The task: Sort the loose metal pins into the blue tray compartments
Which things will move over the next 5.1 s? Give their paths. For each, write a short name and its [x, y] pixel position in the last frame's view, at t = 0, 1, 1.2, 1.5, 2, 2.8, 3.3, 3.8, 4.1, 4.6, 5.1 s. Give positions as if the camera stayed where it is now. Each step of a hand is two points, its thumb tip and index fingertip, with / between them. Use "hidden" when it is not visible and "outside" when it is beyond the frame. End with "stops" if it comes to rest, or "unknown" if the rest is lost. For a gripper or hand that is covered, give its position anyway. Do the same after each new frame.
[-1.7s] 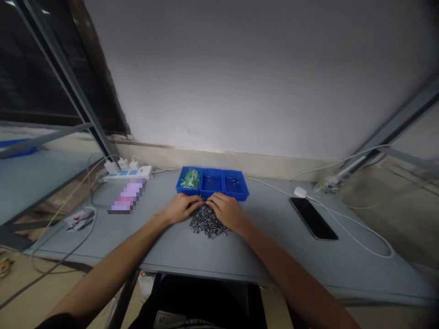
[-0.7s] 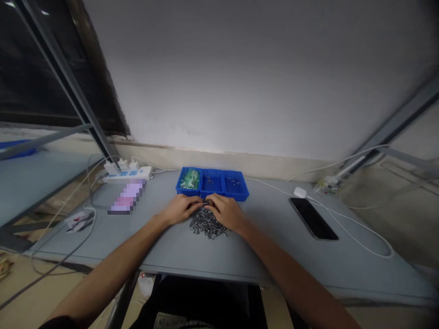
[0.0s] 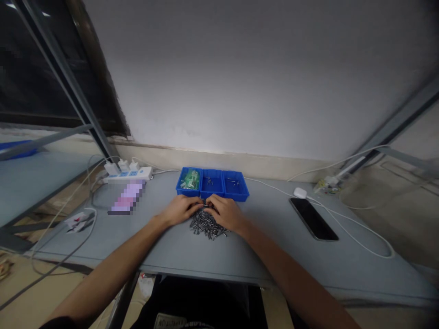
small metal pin: [205, 205] [208, 196] [214, 176] hidden hidden hidden hidden hidden hidden hidden hidden
right hand: [205, 208]/[207, 207] [212, 195]/[210, 197] [217, 179]/[218, 174] [221, 186]/[220, 188] [209, 198]/[209, 199] [207, 202]/[207, 203] [205, 203]/[206, 204] [205, 202]/[204, 202] [205, 203]/[205, 204] [208, 201]/[208, 204] [206, 199]/[207, 202]

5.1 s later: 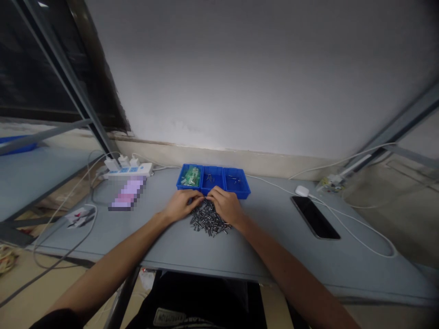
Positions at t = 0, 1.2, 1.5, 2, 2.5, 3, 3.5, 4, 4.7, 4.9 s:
small metal pin: [205, 197] [235, 179] hidden hidden hidden hidden hidden hidden hidden hidden
left hand: [203, 198]/[203, 200] [194, 199]/[193, 198] [191, 200]/[192, 200] [200, 199]/[199, 199] [203, 200]/[203, 202] stops
right hand: [207, 196]/[208, 199] [233, 178]/[231, 177] [213, 192]/[209, 193] [204, 201]/[204, 200] [207, 198]/[206, 200] [207, 198]/[206, 200] [210, 194]/[210, 197] [209, 198]/[209, 202] [205, 199]/[209, 204] [207, 197]/[207, 200]

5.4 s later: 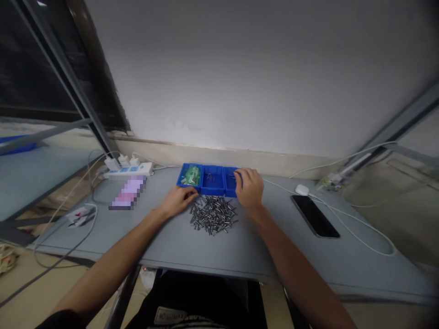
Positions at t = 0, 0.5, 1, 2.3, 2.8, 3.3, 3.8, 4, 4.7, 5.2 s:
left hand: [197, 195]/[197, 197] [198, 202]/[198, 202] [195, 202]/[196, 203] [199, 204]/[199, 203] [199, 203]/[199, 204] [198, 203]/[199, 204] [199, 203]/[199, 203] [199, 204]/[200, 203] [200, 205]/[199, 204] [189, 198]/[190, 198]
right hand: [236, 173]/[234, 173] [206, 205]/[208, 207] stops

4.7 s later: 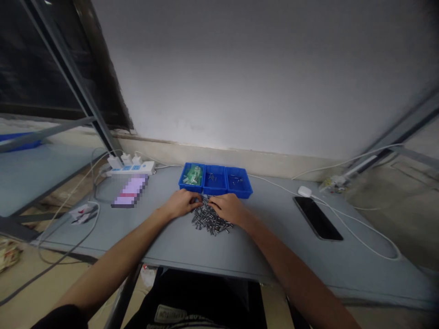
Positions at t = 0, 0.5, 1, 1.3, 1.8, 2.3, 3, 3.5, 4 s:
left hand: [201, 204]/[201, 203] [191, 197]/[192, 197] [194, 199]/[194, 198] [197, 197]/[197, 197] [203, 201]/[204, 199] stops
right hand: [210, 204]/[212, 207] [210, 203]/[210, 206] [210, 204]/[210, 206] [209, 203]/[208, 201] stops

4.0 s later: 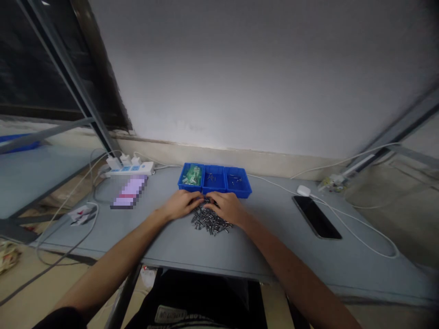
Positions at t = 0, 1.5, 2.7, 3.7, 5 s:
right hand: [205, 204]/[207, 199] [208, 198]/[208, 200] [208, 202]/[208, 203] [206, 200]/[207, 199] [213, 193]/[209, 197]

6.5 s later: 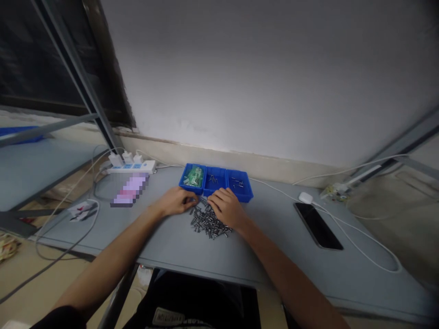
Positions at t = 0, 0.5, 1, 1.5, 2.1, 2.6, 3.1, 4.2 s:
left hand: [195, 203]/[196, 204] [192, 205]/[197, 205] [195, 203]/[196, 206] [199, 200]/[200, 201] [203, 206]/[203, 205] [204, 202]/[205, 202] stops

